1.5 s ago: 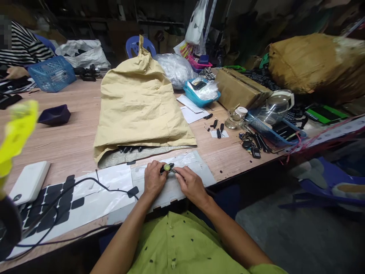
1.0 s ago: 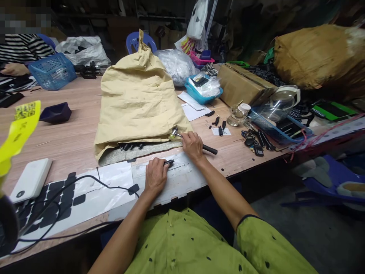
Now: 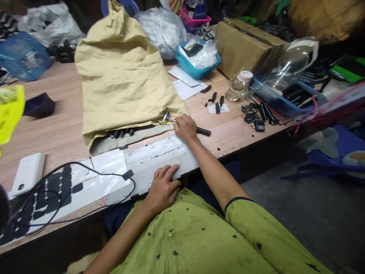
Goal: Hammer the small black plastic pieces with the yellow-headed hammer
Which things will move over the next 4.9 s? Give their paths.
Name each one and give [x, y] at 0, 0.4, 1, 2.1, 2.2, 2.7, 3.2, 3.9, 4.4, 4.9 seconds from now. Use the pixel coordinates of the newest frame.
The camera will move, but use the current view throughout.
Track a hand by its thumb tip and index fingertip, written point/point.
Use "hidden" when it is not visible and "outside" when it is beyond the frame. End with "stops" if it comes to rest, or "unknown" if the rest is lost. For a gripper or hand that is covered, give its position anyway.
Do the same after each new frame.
yellow-headed hammer: [185, 126] [186, 126] [187, 126] [179, 149] [176, 152] [198, 135] [196, 134] [196, 136] [193, 135] [191, 138]
small black plastic piece: hidden hidden [163, 147] [164, 148] [162, 150] [168, 147] [178, 186] hidden hidden hidden
left hand: [176, 186]/[180, 184] [135, 129]/[132, 128] [159, 150]/[160, 147] [165, 150]/[166, 146] [164, 150]/[164, 142] [165, 149]/[166, 147] [176, 185]/[177, 181] [153, 139]/[155, 141] [147, 116]/[148, 112] [156, 122]/[154, 122]
right hand: [174, 122]/[174, 122] [175, 123]/[175, 122] [175, 122]/[175, 122] [177, 151]/[169, 146] [174, 153]/[167, 148] [187, 129]/[183, 126] [185, 129]/[183, 126] [186, 129]/[183, 127] [183, 132]/[179, 127] [181, 133]/[177, 132]

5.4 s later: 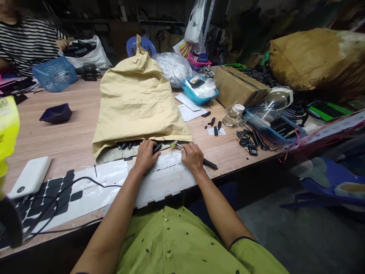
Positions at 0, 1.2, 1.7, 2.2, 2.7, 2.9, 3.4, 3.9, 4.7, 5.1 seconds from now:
yellow-headed hammer: [193, 155] [185, 164] [181, 166] [194, 154] [192, 155] [193, 155] [193, 155] [192, 154] [188, 159] [184, 161]
small black plastic piece: [157, 148] [167, 162] [166, 163] [167, 161] hidden hidden hidden hidden hidden hidden
small black plastic piece: hidden hidden hidden hidden hidden hidden hidden [150, 149] [164, 160] [164, 160]
left hand: [158, 151]/[157, 146] [167, 164]/[168, 162] [167, 164]/[168, 162] [166, 162]/[166, 161] [183, 214]/[183, 212] [171, 207]/[171, 205] [168, 185]/[169, 182] [149, 151]/[148, 153] [162, 162]/[163, 160] [163, 162]/[164, 159]
right hand: [184, 149]/[181, 148] [183, 164]/[176, 159] [179, 166]/[172, 162] [184, 149]/[181, 145] [183, 149]/[179, 145] [183, 150]/[180, 145] [183, 151]/[180, 146] [183, 150]/[179, 146] [183, 156]/[177, 150] [180, 161]/[174, 155]

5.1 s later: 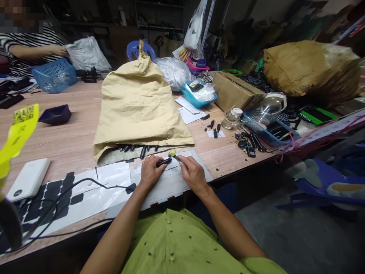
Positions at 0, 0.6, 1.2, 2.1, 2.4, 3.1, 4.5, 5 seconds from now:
yellow-headed hammer: [185, 163] [185, 159] [191, 153] stops
small black plastic piece: [164, 162] [165, 162] [168, 175] hidden hidden hidden hidden hidden
small black plastic piece: [143, 153] [143, 153] [143, 153] [149, 158] [151, 160] [161, 162] [164, 162] [175, 202]
left hand: [163, 164]/[164, 161] [164, 164]/[164, 162] [168, 176]/[169, 173] [140, 160]/[148, 154] [145, 162]/[152, 159] [161, 164]/[161, 162] [164, 165]/[164, 162] [173, 205]/[176, 201]
right hand: [181, 163]/[175, 157] [179, 156]/[174, 151] [180, 148]/[178, 146] [180, 148]/[178, 146] [180, 148]/[178, 146] [181, 149]/[178, 146] stops

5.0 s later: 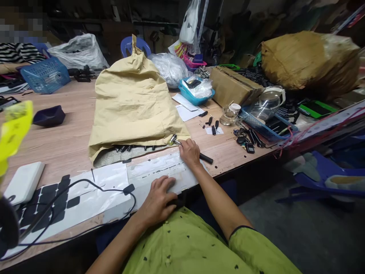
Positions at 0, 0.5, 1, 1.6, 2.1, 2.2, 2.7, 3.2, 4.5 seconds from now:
yellow-headed hammer: [190, 151] [190, 152] [189, 150] [191, 155] [181, 166] [180, 165] [192, 152] [193, 151] [195, 151]
small black plastic piece: hidden hidden [153, 153] [161, 161] [161, 162] [161, 162] [163, 161] [172, 193] hidden
left hand: [172, 204]/[176, 199] [158, 151]/[155, 154] [154, 155]/[153, 155] [161, 164]/[162, 160] [161, 164]/[163, 160] [162, 164]/[163, 160] [162, 164]/[163, 161] [169, 194]/[172, 190] [155, 145]/[157, 143]
right hand: [180, 146]/[178, 141] [180, 146]/[178, 142] [178, 145]/[177, 142] [182, 148]/[177, 142] [178, 164]/[171, 159] [177, 163]/[169, 158] [183, 147]/[178, 143] [183, 146]/[180, 143] [186, 144]/[182, 139]

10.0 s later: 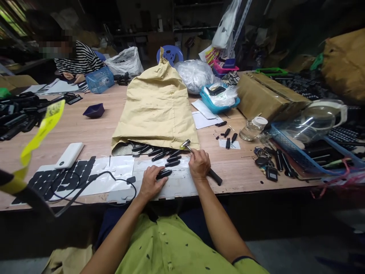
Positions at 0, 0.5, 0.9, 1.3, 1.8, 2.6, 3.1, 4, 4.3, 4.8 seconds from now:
yellow-headed hammer: [201, 163] [205, 164] [208, 162] [207, 160] [207, 160] [192, 188] [198, 179] [211, 168] stops
small black plastic piece: [164, 174] [169, 175] [175, 175] [174, 172] [173, 173] [175, 172] [176, 172] hidden hidden hidden
left hand: [164, 176]/[165, 169] [169, 176]/[169, 174] [173, 175]/[174, 173] [173, 174]/[174, 170] [173, 174]/[174, 171] [175, 173]/[176, 170] [175, 174]/[176, 170] [170, 211]/[172, 204] [176, 188]/[179, 185] [171, 167]/[172, 166]
right hand: [193, 153]/[189, 149] [197, 153]/[193, 148] [199, 152]/[197, 148] [197, 154]/[197, 148] [203, 160]/[203, 158] [193, 191]/[187, 178] [199, 181]/[195, 172] [209, 169]/[207, 163] stops

